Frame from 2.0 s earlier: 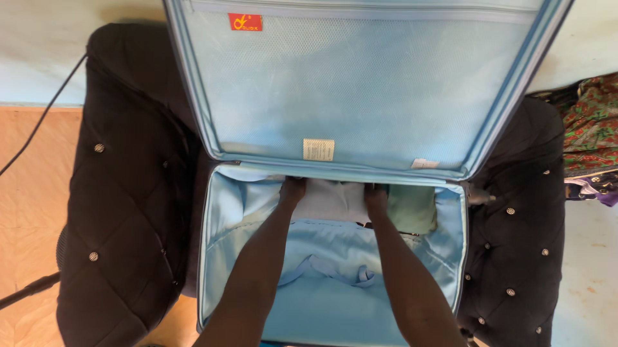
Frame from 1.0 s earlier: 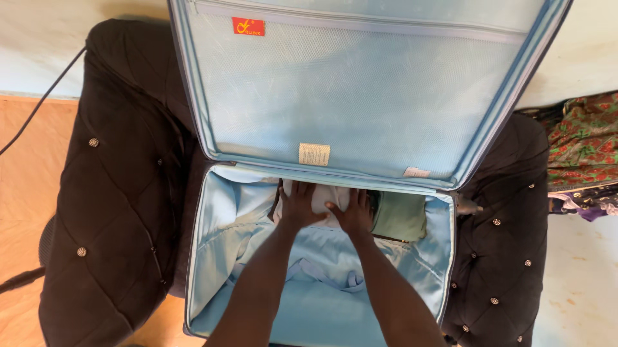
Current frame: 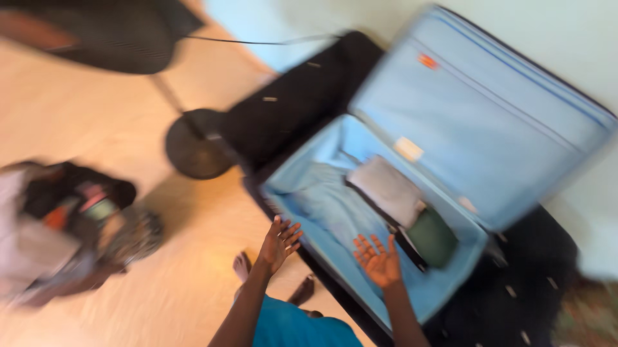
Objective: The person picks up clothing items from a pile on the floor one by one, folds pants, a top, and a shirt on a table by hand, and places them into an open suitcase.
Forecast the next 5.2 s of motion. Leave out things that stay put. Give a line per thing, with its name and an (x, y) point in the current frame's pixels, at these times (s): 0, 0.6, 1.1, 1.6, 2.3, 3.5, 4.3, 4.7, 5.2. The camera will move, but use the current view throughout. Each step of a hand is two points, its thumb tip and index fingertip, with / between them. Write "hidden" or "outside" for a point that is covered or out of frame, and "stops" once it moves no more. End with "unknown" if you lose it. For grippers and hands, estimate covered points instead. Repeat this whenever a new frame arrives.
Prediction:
light gray dress with thin straps: (24, 241) (24, 241) (24, 241) (23, 230) (16, 216) outside outside outside hidden
left hand: (276, 218)/(290, 221) outside/(37, 285) outside outside outside outside outside outside outside
right hand: (392, 236)/(371, 236) (131, 217)/(133, 222) (4, 209)/(28, 211) (6, 212)/(13, 211) (36, 230)/(49, 224) outside unknown

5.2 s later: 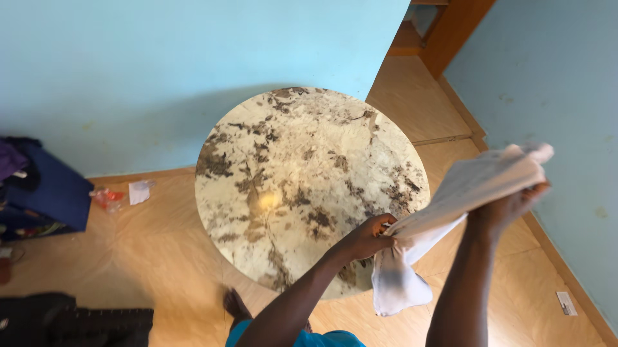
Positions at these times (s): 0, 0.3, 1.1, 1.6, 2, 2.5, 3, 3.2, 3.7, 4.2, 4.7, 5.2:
light gray dress with thin straps: (449, 202) (347, 169) (326, 168) (317, 160) (311, 154) (298, 149) (308, 156) (308, 156) (309, 162) (305, 162) stops
left hand: (398, 245)/(404, 230) (334, 169)/(333, 161) (255, 171)/(253, 160) (256, 136)/(253, 132) (251, 108)/(247, 105) (232, 95)/(233, 97) (275, 104)/(276, 110) (283, 134)/(284, 132) (281, 107)/(281, 95) (266, 101)/(265, 100) (256, 99)/(258, 91) (284, 182)/(295, 179)
right hand: (517, 162)/(527, 166) (348, 84)/(365, 79) (274, 187)/(294, 175) (265, 173)/(281, 162) (246, 144)/(260, 135) (245, 139)/(248, 141) (284, 134)/(293, 136) (283, 166)/(294, 170) (281, 186)/(296, 184) (268, 123)/(287, 116) (272, 122)/(282, 121) (287, 205)/(302, 205)

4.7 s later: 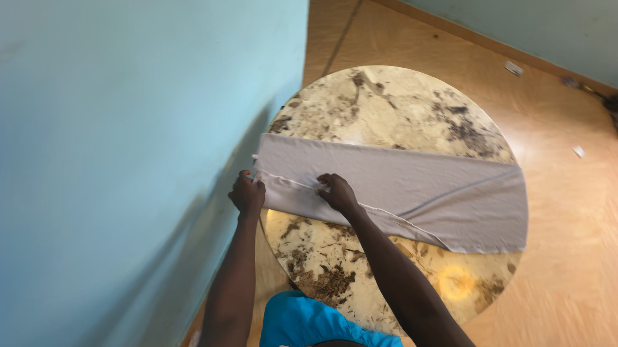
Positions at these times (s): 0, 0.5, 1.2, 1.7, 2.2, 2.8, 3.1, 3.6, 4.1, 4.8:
light gray dress with thin straps: (388, 191) (383, 190) (389, 186) (399, 187) (394, 189) (402, 183) (394, 181) stops
left hand: (259, 184)/(248, 173) (400, 231)/(404, 218) (380, 192)/(371, 184) (396, 208)/(389, 198) (311, 194)/(303, 186) (270, 181)/(254, 169) (260, 167)/(255, 168) (277, 190)/(263, 183) (457, 246)/(452, 237) (478, 212)/(470, 207)
right hand: (317, 193)/(320, 180) (428, 246)/(438, 232) (448, 207)/(448, 205) (462, 224)/(465, 213) (423, 225)/(425, 213) (315, 187)/(312, 177) (306, 180)/(306, 176) (348, 200)/(349, 188) (473, 238)/(477, 229) (507, 223)/(508, 218)

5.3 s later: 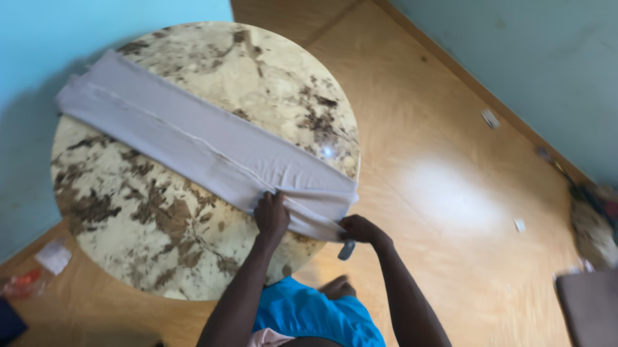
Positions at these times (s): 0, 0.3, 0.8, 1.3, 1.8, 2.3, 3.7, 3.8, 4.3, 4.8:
light gray dress with thin straps: (208, 145) (225, 156) (243, 165) (243, 159) (251, 161) (262, 162) (271, 164) (271, 163) (232, 151) (229, 148)
left hand: (285, 207)/(281, 196) (295, 212)/(288, 201) (342, 235)/(340, 235) (363, 245)/(351, 253) (355, 208)/(353, 205) (379, 208)/(363, 224) (365, 245)/(352, 258) (352, 245)/(340, 254) (263, 196)/(271, 209) (277, 198)/(257, 197)
right hand: (340, 235)/(340, 228) (351, 234)/(350, 230) (354, 229)/(350, 228) (361, 219)/(357, 210) (358, 192)/(358, 194) (350, 180)/(349, 174) (375, 175)/(367, 177) (367, 166)/(361, 169) (301, 142)/(299, 147) (312, 159)/(293, 146)

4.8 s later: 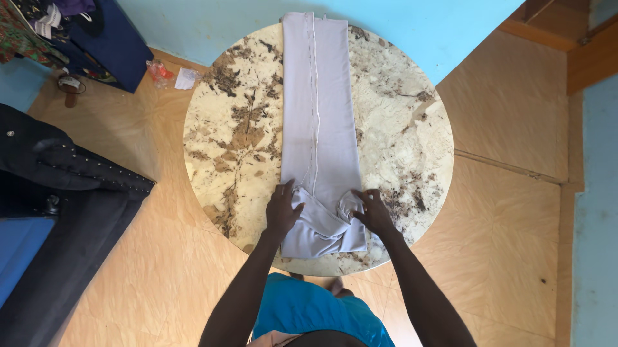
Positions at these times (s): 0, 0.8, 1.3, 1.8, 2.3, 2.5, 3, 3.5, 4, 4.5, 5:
light gray dress with thin straps: (320, 140) (321, 136) (320, 134) (322, 133) (323, 132) (323, 134) (323, 132) (325, 131) (322, 132) (323, 133) (327, 161)
left hand: (300, 203)/(292, 185) (290, 189)/(295, 190) (299, 197)/(279, 178) (345, 187)/(336, 188) (349, 192)/(338, 184) (352, 189)/(342, 186) (369, 185)/(358, 167) (326, 170)/(317, 161) (286, 193)/(281, 194) (296, 236)/(284, 238) (288, 258)/(287, 248)
right hand: (353, 215)/(354, 192) (359, 197)/(351, 194) (349, 196)/(359, 184) (367, 190)/(368, 189) (355, 200)/(352, 185) (356, 201)/(360, 186) (356, 200)/(347, 204) (356, 203)/(358, 199) (363, 219)/(368, 217) (356, 239)/(367, 237) (389, 254)/(381, 243)

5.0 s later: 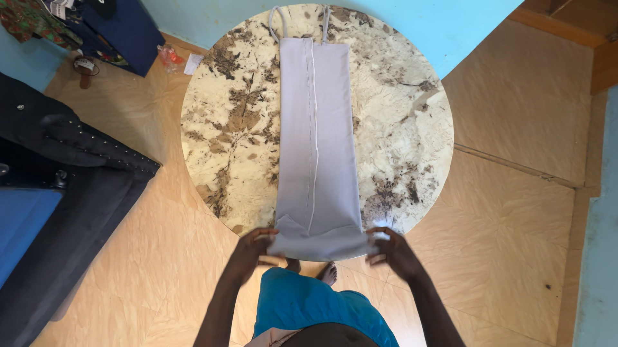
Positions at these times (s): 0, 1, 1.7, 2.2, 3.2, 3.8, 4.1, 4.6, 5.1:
light gray dress with thin straps: (318, 147) (317, 137) (315, 135) (322, 152) (319, 161) (314, 161) (317, 163) (317, 201) (326, 196)
left hand: (272, 240)/(274, 231) (299, 194)/(279, 173) (277, 175)/(258, 173) (292, 223)/(279, 218) (274, 154)/(281, 158) (308, 186)/(287, 163) (292, 202)/(272, 191) (284, 236)/(265, 219) (274, 174)/(285, 179)
right hand: (375, 243)/(369, 232) (333, 201)/(350, 175) (349, 183)/(366, 176) (351, 229)/(357, 228) (369, 159)/(364, 159) (332, 193)/(360, 171) (339, 207)/(361, 199) (354, 241)/(361, 233) (380, 179)/(370, 181)

